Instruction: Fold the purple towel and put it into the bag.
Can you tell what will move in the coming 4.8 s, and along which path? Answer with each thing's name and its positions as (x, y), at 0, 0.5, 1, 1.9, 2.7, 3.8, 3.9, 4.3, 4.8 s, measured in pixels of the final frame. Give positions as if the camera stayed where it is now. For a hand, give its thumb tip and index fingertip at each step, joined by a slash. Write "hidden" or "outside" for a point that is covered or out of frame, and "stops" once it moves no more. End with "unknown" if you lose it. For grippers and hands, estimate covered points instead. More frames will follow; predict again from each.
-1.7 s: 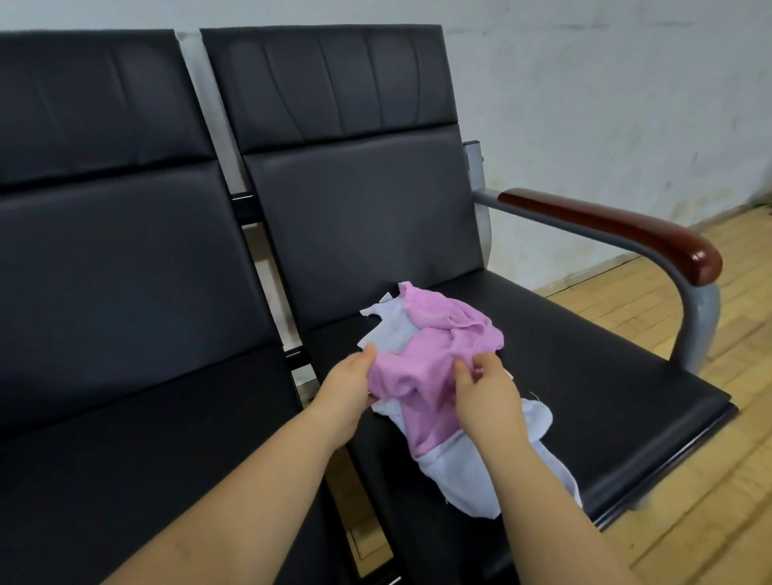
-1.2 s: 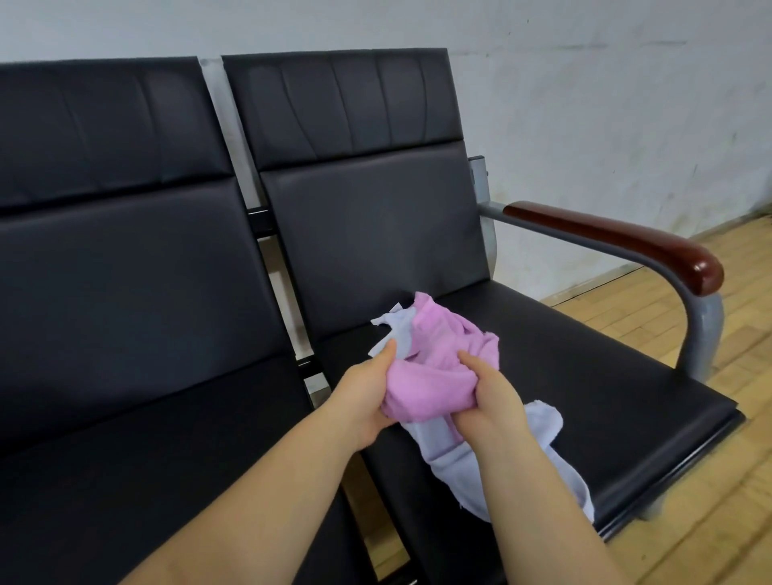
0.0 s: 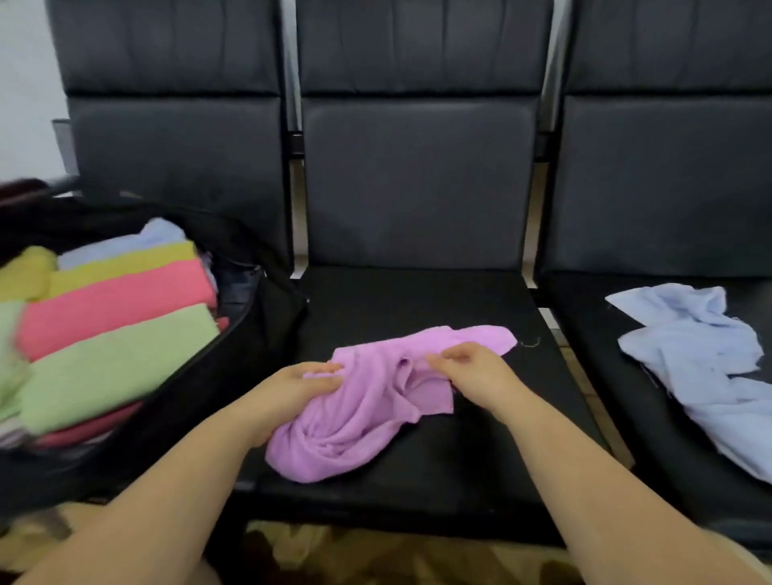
purple towel: (368, 396) (356, 490) (402, 513) (432, 541) (452, 575) (449, 450) (449, 433) (441, 373) (442, 350)
left hand: (349, 381)/(351, 369) (385, 408)/(388, 383) (397, 435)/(395, 404) (398, 423)/(380, 452) (292, 515)/(309, 472) (399, 375)/(365, 340) (398, 363)/(368, 333) (397, 317)/(371, 293) (384, 280)/(377, 285)
right hand: (426, 355)/(432, 355) (400, 397)/(392, 414) (427, 434)/(435, 406) (501, 448)/(495, 436) (642, 464)/(610, 462) (498, 374)/(520, 334) (494, 365)/(510, 337) (479, 319)/(489, 298) (496, 286)/(503, 290)

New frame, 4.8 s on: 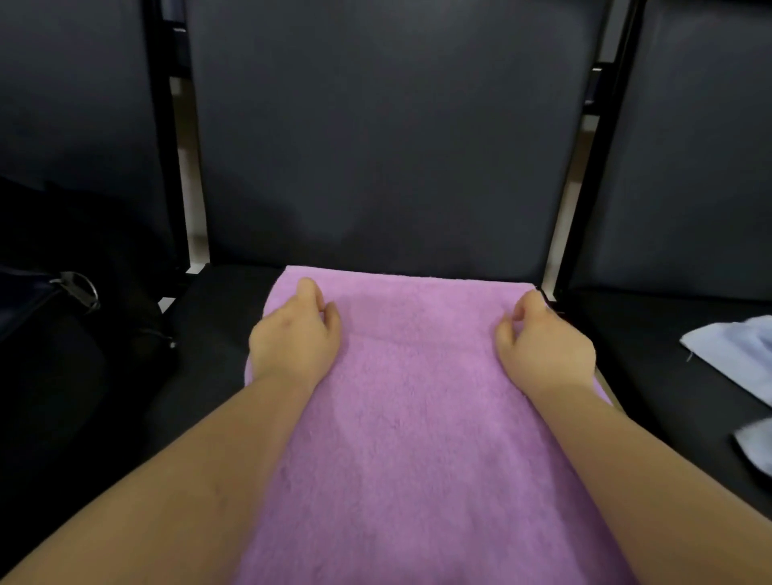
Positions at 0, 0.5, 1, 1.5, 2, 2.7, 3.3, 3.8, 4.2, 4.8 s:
purple towel: (422, 428) (437, 529) outside outside outside hidden outside outside outside outside
left hand: (327, 295)/(315, 305) (275, 478)/(297, 413) outside outside outside unknown
right hand: (513, 313)/(524, 318) (547, 462)/(551, 431) outside outside outside outside (570, 579)/(642, 395) outside/(549, 450) outside/(523, 477) outside

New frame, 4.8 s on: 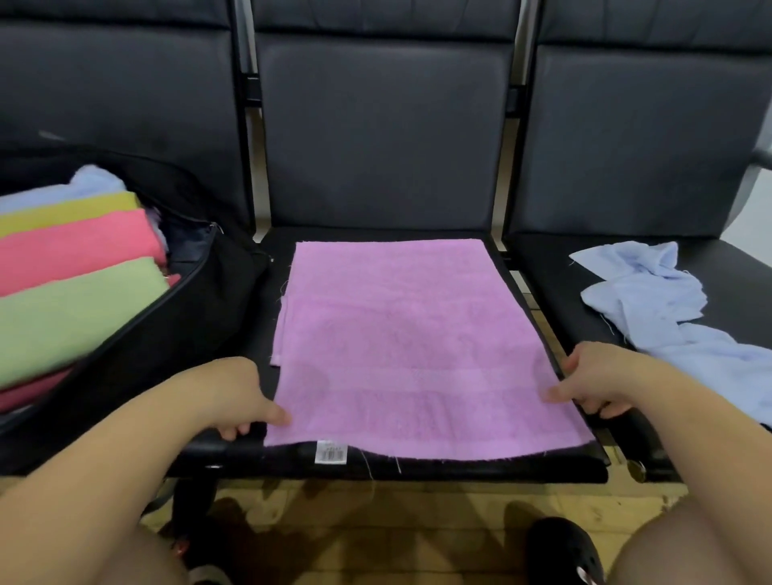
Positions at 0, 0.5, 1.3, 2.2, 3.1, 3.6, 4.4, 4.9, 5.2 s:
purple towel: (410, 352) (406, 353) (393, 309) (391, 316) (425, 280) (424, 214) (417, 371) (414, 350) (417, 358)
left hand: (290, 418)/(256, 420) (293, 417)/(287, 427) (277, 352)/(274, 356) (272, 347)/(268, 353) outside outside (257, 232)/(268, 233) (273, 220)/(287, 222) (281, 238)/(298, 249)
right hand: (542, 402)/(565, 384) (546, 413)/(555, 411) (522, 332)/(520, 335) (523, 336)/(523, 339) outside outside (578, 242)/(578, 236) (556, 234)/(552, 218) (590, 257)/(584, 248)

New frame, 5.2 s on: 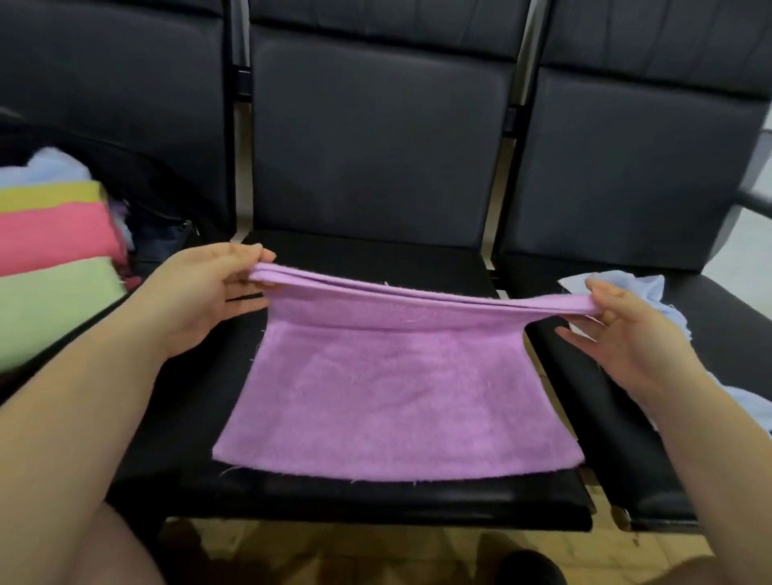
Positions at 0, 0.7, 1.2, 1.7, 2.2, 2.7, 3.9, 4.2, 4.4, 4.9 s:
purple towel: (401, 386) (396, 405) (399, 397) (394, 389) (415, 391) (408, 390) (382, 423) (424, 409) (428, 426) (422, 411)
left hand: (260, 247)/(278, 261) (284, 403)/(268, 416) (351, 378)/(314, 330) (326, 364)/(299, 323) (259, 444)/(253, 430) (243, 432)/(250, 412) (299, 308)/(286, 322) (401, 310)/(400, 276) (382, 367)/(375, 344) (381, 441)/(389, 401)
right hand: (588, 291)/(583, 281) (507, 417)/(516, 407) (421, 392)/(450, 347) (445, 357)/(473, 330) (286, 447)/(288, 430) (217, 470)/(243, 427) (429, 424)/(455, 439) (513, 390)/(529, 401) (511, 408)/(530, 404) (458, 425)/(446, 393)

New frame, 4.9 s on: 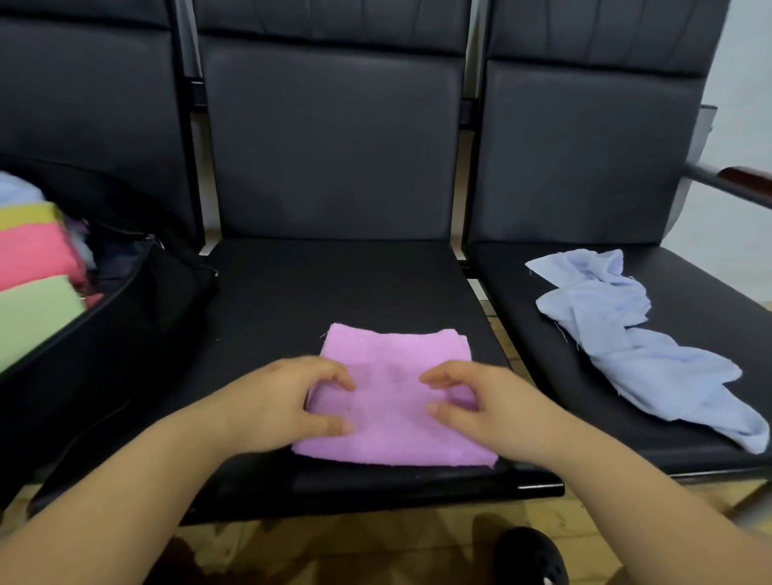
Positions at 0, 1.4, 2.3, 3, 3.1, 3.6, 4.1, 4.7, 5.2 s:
purple towel: (394, 398) (386, 379) (255, 298) outside outside outside outside outside outside
left hand: (353, 429)/(358, 390) (339, 344)/(306, 365) (197, 223)/(179, 231) outside outside outside outside outside (420, 363)/(420, 333)
right hand: (426, 405)/(414, 377) (419, 332)/(429, 339) (274, 302)/(303, 297) outside/(36, 185) outside/(30, 172) outside outside (74, 274)/(78, 223) (485, 360)/(490, 324)

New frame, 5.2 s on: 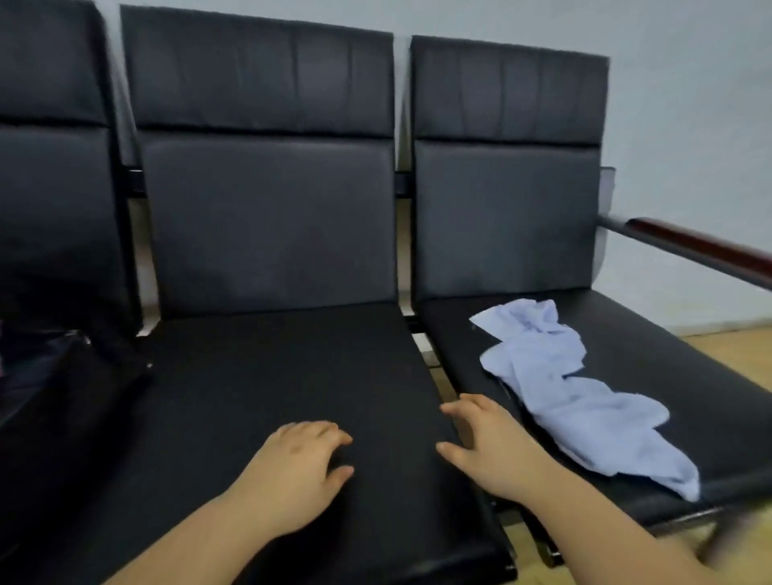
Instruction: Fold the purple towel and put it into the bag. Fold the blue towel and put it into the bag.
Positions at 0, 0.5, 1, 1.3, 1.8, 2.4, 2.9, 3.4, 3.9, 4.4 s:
light blue towel: (573, 396) (573, 396) (564, 386) (525, 370) (256, 489) outside outside outside outside outside
left hand: (363, 448)/(364, 411) (544, 404)/(536, 380) (545, 383)/(535, 378) (499, 343)/(507, 369) (203, 430)/(178, 484) (240, 477)/(248, 444) (253, 518)/(238, 512) (183, 537)/(167, 547) outside (88, 487)/(30, 548)
right hand: (430, 435)/(435, 393) (584, 396)/(635, 373) (585, 390)/(587, 386) (511, 350)/(511, 351) (216, 467)/(247, 488) (295, 432)/(312, 457) (310, 526)/(329, 514) (367, 558)/(397, 547) (416, 574)/(414, 533) (454, 392)/(468, 419)

